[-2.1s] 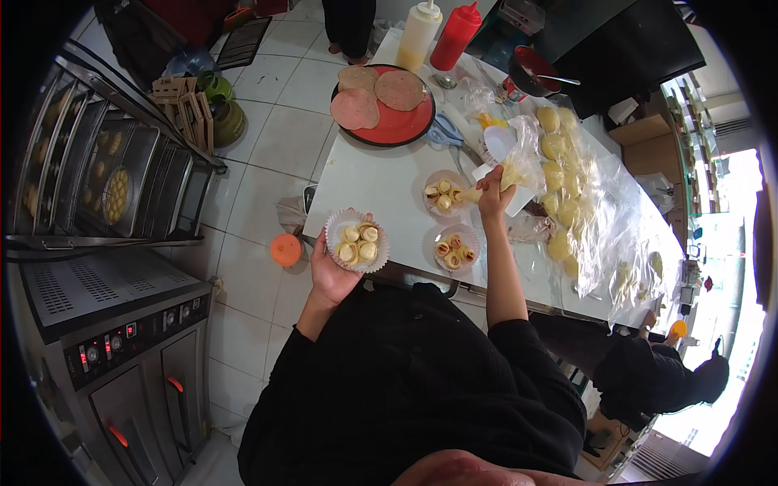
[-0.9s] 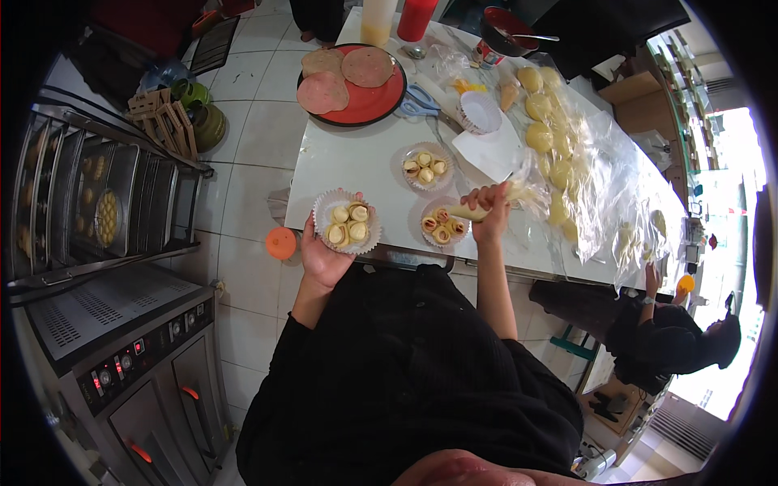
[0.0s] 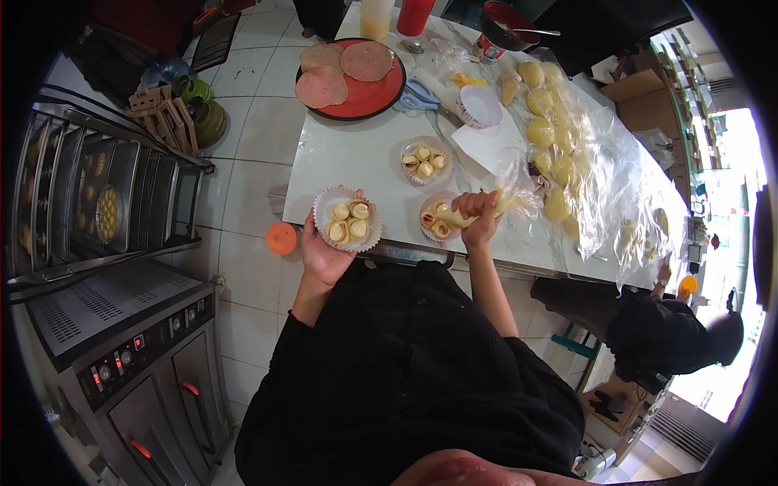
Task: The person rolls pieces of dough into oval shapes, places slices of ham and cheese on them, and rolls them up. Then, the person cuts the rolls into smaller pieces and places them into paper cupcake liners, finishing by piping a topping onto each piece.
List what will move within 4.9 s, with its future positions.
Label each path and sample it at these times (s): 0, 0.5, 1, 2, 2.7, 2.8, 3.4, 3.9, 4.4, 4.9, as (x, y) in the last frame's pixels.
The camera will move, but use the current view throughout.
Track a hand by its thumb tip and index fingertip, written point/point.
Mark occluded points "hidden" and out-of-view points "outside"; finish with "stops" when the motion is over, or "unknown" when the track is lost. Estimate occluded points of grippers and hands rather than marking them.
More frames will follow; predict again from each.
piping bag of pale yellow cream: (486, 207) (477, 204) (491, 216) (505, 215) (530, 210) (551, 218) stops
paper liner with dough rolls: hidden hidden (348, 219) hidden (359, 218) (362, 219) (379, 274) (367, 262) (364, 222) (350, 225)
right hand: (498, 194)/(482, 214) (472, 192)/(462, 211) (492, 204)/(479, 222) (505, 201)/(495, 213) (544, 200)/(529, 204) (541, 198)/(541, 201) (427, 271)/(413, 257) (381, 249)/(364, 251) (372, 221)/(372, 219) (479, 217)/(489, 206)

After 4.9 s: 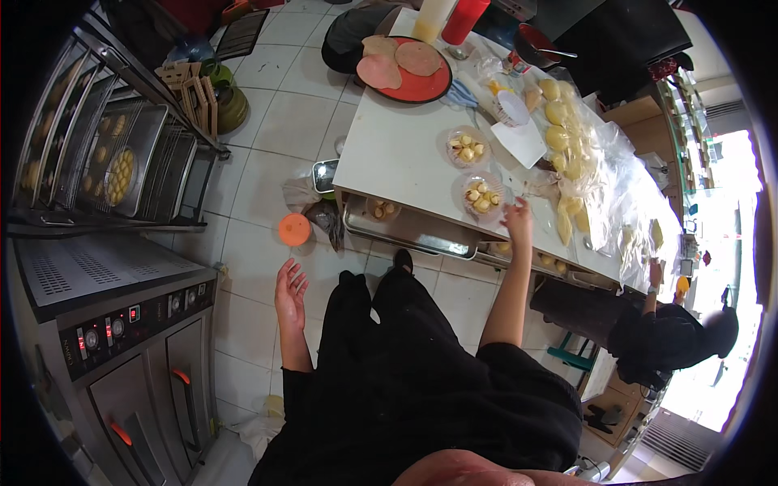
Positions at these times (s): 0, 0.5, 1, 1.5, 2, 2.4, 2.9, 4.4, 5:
paper liner with dough rolls: (481, 197) (478, 200) (441, 256) (425, 221) (414, 227) (414, 227) (414, 227) hidden hidden
paper liner with dough rolls: (467, 148) (467, 148) (467, 148) (467, 148) (467, 148) (467, 145) (478, 177) hidden hidden
left hand: (281, 272)/(290, 260) (284, 275)/(285, 259) (273, 290)/(276, 273) (271, 317)/(270, 301) (275, 305)/(267, 283) (514, 370)/(547, 342) (427, 334)/(451, 319) (384, 207)/(399, 195) (439, 173)/(452, 164)
right hand: (504, 204)/(510, 197) (493, 203)/(485, 201) (462, 242)/(438, 239) (443, 215)/(438, 211) (472, 174)/(466, 174) (481, 149)/(480, 153) (502, 179)/(484, 167) (510, 135)/(517, 124) (603, 167)/(611, 161)

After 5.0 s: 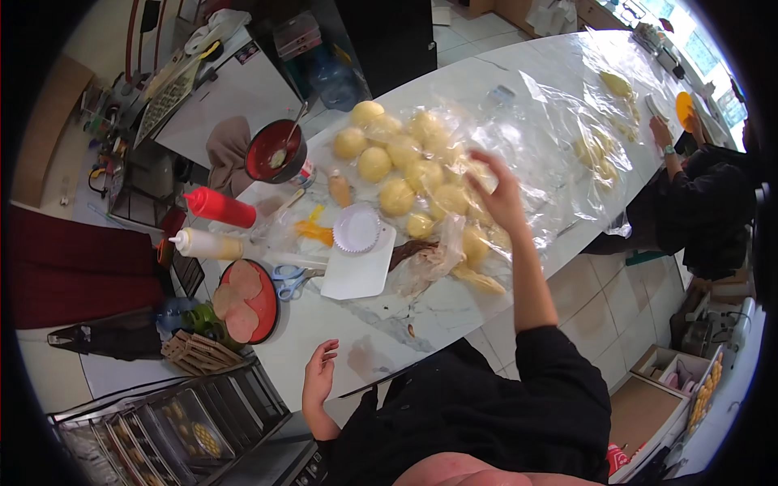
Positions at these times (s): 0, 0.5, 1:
right hand: (464, 179)/(468, 156) (376, 104)/(370, 89) (360, 117)/(362, 104)

